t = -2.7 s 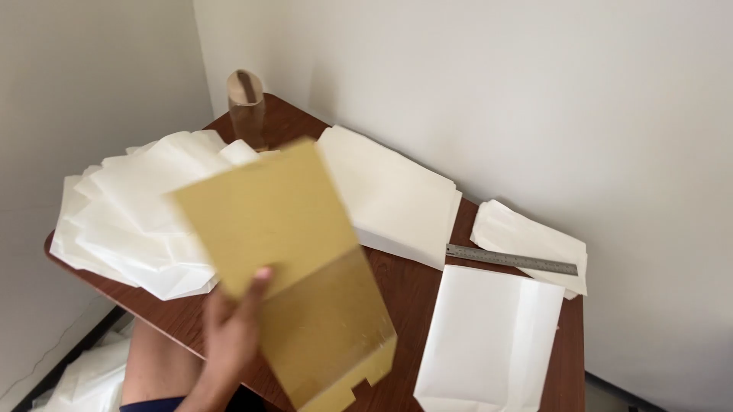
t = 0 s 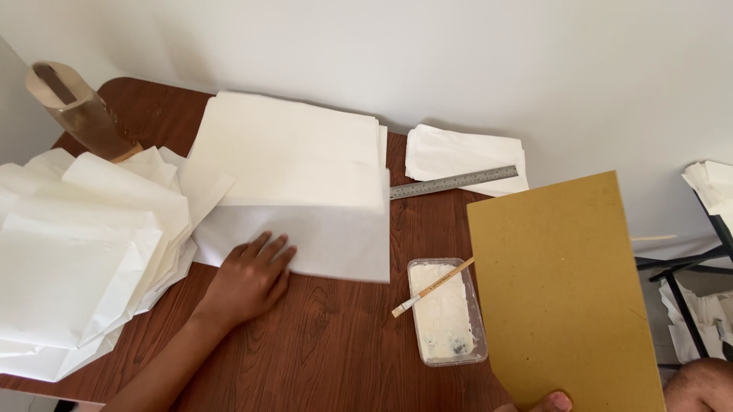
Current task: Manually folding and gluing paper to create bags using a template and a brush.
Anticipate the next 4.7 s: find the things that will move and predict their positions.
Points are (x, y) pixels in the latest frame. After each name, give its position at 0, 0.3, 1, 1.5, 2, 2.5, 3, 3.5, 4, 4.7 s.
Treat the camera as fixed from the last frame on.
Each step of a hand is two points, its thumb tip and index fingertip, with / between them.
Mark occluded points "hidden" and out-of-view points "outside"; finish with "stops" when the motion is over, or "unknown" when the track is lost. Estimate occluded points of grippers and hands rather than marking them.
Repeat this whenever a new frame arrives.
yellow cardboard template: hidden (552, 313) (302, 274) (310, 282) (314, 273) (318, 281) (314, 275) (320, 270) (326, 270) (317, 273)
white paper sheet: (295, 238) (289, 305) (253, 326) (256, 328) (259, 331) (259, 340) (251, 334) (257, 327) stops
left hand: (287, 270)/(293, 250) (298, 377)/(297, 350) (268, 378)/(264, 349) (262, 376)/(257, 342) (266, 376)/(265, 340) (270, 376)/(268, 347) (269, 374)/(267, 347) (270, 375)/(269, 344) outside outside

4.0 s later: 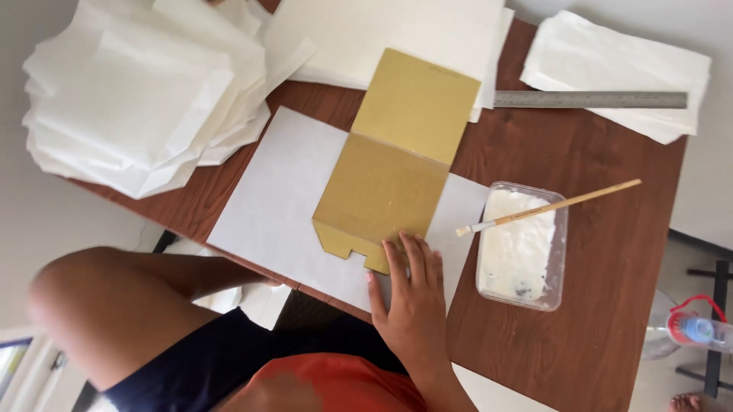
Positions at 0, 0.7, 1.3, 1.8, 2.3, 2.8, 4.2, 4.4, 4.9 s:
yellow cardboard template: (395, 160) (384, 157) (401, 152) (416, 138) (406, 134) (400, 143) stops
white paper sheet: (316, 204) (316, 204) (321, 204) (334, 196) (330, 199) (330, 192) (329, 189) (329, 190) (330, 204)
clear plastic glue tub: (521, 246) (521, 246) (523, 248) (570, 248) stops
left hand: (322, 351)/(303, 362) (294, 385)/(284, 373) (336, 255)/(342, 205) (354, 248)/(357, 199) (343, 250)/(346, 186) (332, 241)/(325, 163) (330, 230)/(319, 169) (277, 203)/(273, 191) (275, 246)/(268, 220)
right hand: (371, 274)/(386, 244) (439, 284)/(483, 269) (487, 275)/(592, 266) (515, 297)/(566, 290) (385, 264)/(404, 233) (387, 261)/(405, 236) (391, 259)/(397, 233) stops

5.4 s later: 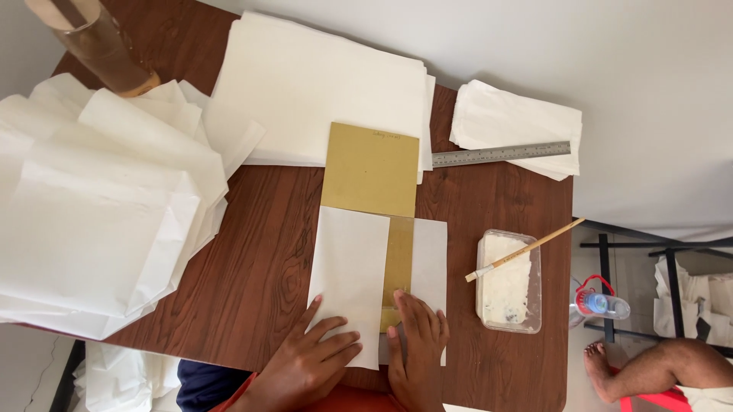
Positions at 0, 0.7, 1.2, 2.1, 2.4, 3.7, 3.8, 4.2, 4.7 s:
left hand: (349, 349)/(359, 345) (356, 314)/(367, 271) (360, 322)/(377, 278) (358, 325)/(378, 282) (347, 299)/(373, 279) (348, 271)/(374, 248) (347, 272)/(373, 249) (351, 292)/(373, 241) (359, 261)/(379, 235)
right hand: (394, 327)/(394, 296) (389, 328)/(395, 298) (399, 334)/(402, 296) (389, 331)/(398, 301) (389, 333)/(397, 299) outside/(283, 370) outside/(282, 388) (417, 372)/(443, 347) (397, 350)/(438, 325)

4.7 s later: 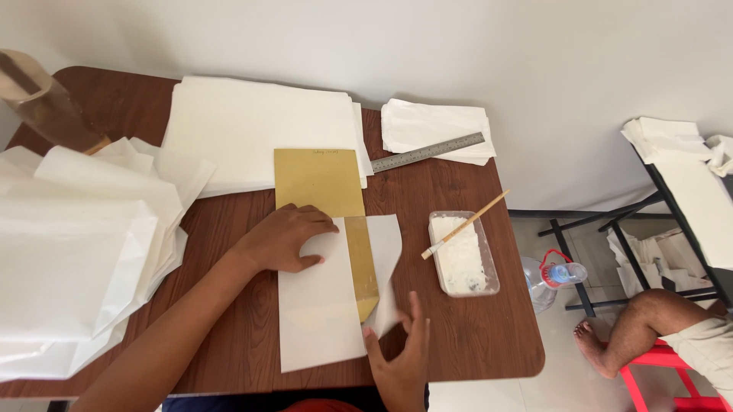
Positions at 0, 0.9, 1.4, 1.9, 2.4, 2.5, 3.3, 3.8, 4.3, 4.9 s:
white paper sheet: (334, 292) (311, 280) (305, 290) stops
left hand: (321, 260)/(336, 234) (312, 248)/(332, 242) (311, 253)/(329, 247) (324, 255)/(324, 241) (323, 254)/(321, 243) (325, 253)/(320, 240) (329, 253)/(321, 236) (327, 253)/(331, 223) (325, 244)/(329, 222) (330, 254)/(334, 213)
right hand: (370, 329)/(403, 297) (355, 331)/(355, 333) (346, 263)/(344, 236) (326, 300)/(331, 258) (314, 378)/(325, 331) (326, 368)/(340, 340) (348, 365)/(357, 381) (337, 259)/(343, 236) (312, 411)/(311, 311) (350, 294)/(335, 264)

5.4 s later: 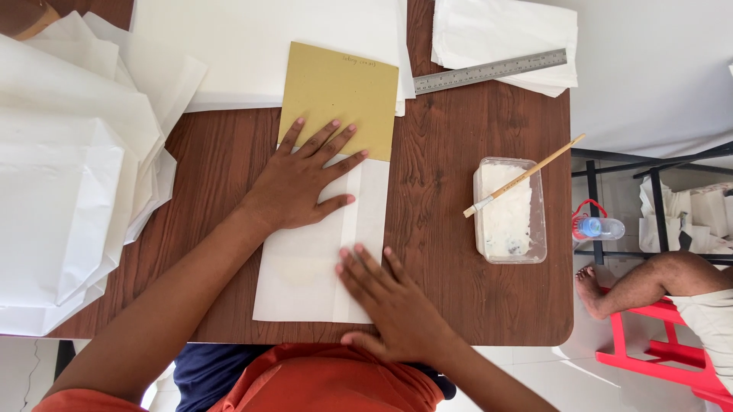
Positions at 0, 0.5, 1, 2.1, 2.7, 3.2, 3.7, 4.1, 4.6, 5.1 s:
white paper sheet: (322, 240) (326, 238) (333, 241) (330, 248) (347, 239) (342, 217) (343, 215) (341, 231) (339, 238) (339, 238)
wooden glue brush: (523, 175) (523, 175) (523, 175) (521, 177) (619, 186) (623, 202) (644, 187) (596, 197) (526, 242) (543, 202)
left hand: (354, 197)/(367, 151) (335, 176)/(361, 142) (339, 179)/(349, 160) (349, 215)/(355, 208) (386, 248)/(399, 196) (386, 249)/(399, 196) (388, 248)/(399, 193) (390, 248)/(404, 196) stops
right hand: (338, 339)/(336, 265) (351, 329)/(354, 306) (396, 310)/(402, 279) (574, 140)/(551, 173) (680, 166)/(639, 179) (649, 188)/(614, 200) (700, 180)/(648, 189) (624, 193)/(598, 199) (519, 233)/(509, 231) (545, 191)/(526, 202)

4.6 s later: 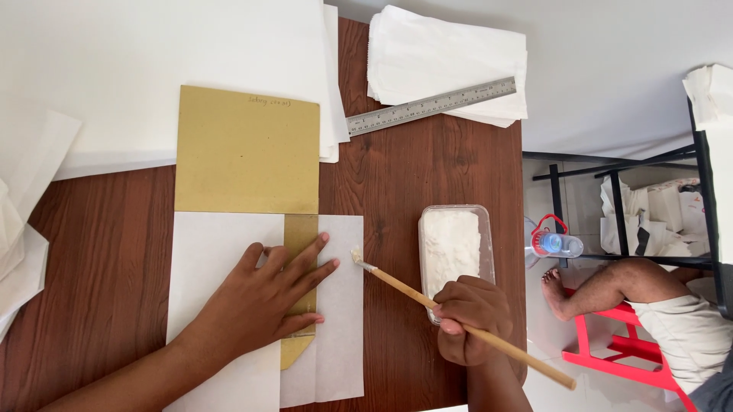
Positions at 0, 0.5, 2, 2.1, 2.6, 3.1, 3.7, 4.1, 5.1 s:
white paper sheet: (258, 315) (257, 315) (271, 290) (270, 292) (264, 309) (256, 312) stops
wooden glue brush: (463, 322) (482, 269) (584, 260) (578, 257) (489, 304) (492, 297) (467, 299) (495, 322) (446, 305)
left hand: (323, 318)/(335, 259) (323, 318)/(334, 259) (322, 316)/(338, 257) (321, 315)/(338, 258) (319, 315)/(336, 261) (320, 316)/(335, 260) (321, 316)/(333, 263) (326, 302)/(329, 262) (334, 282)/(339, 238)
right hand: (450, 321)/(444, 309) (481, 264)/(464, 268) (621, 256)/(578, 260) (629, 253)/(585, 258) (489, 306)/(470, 294) (502, 295)/(479, 296) (464, 300)/(457, 285) (501, 324)/(488, 311) (444, 309)/(427, 296)

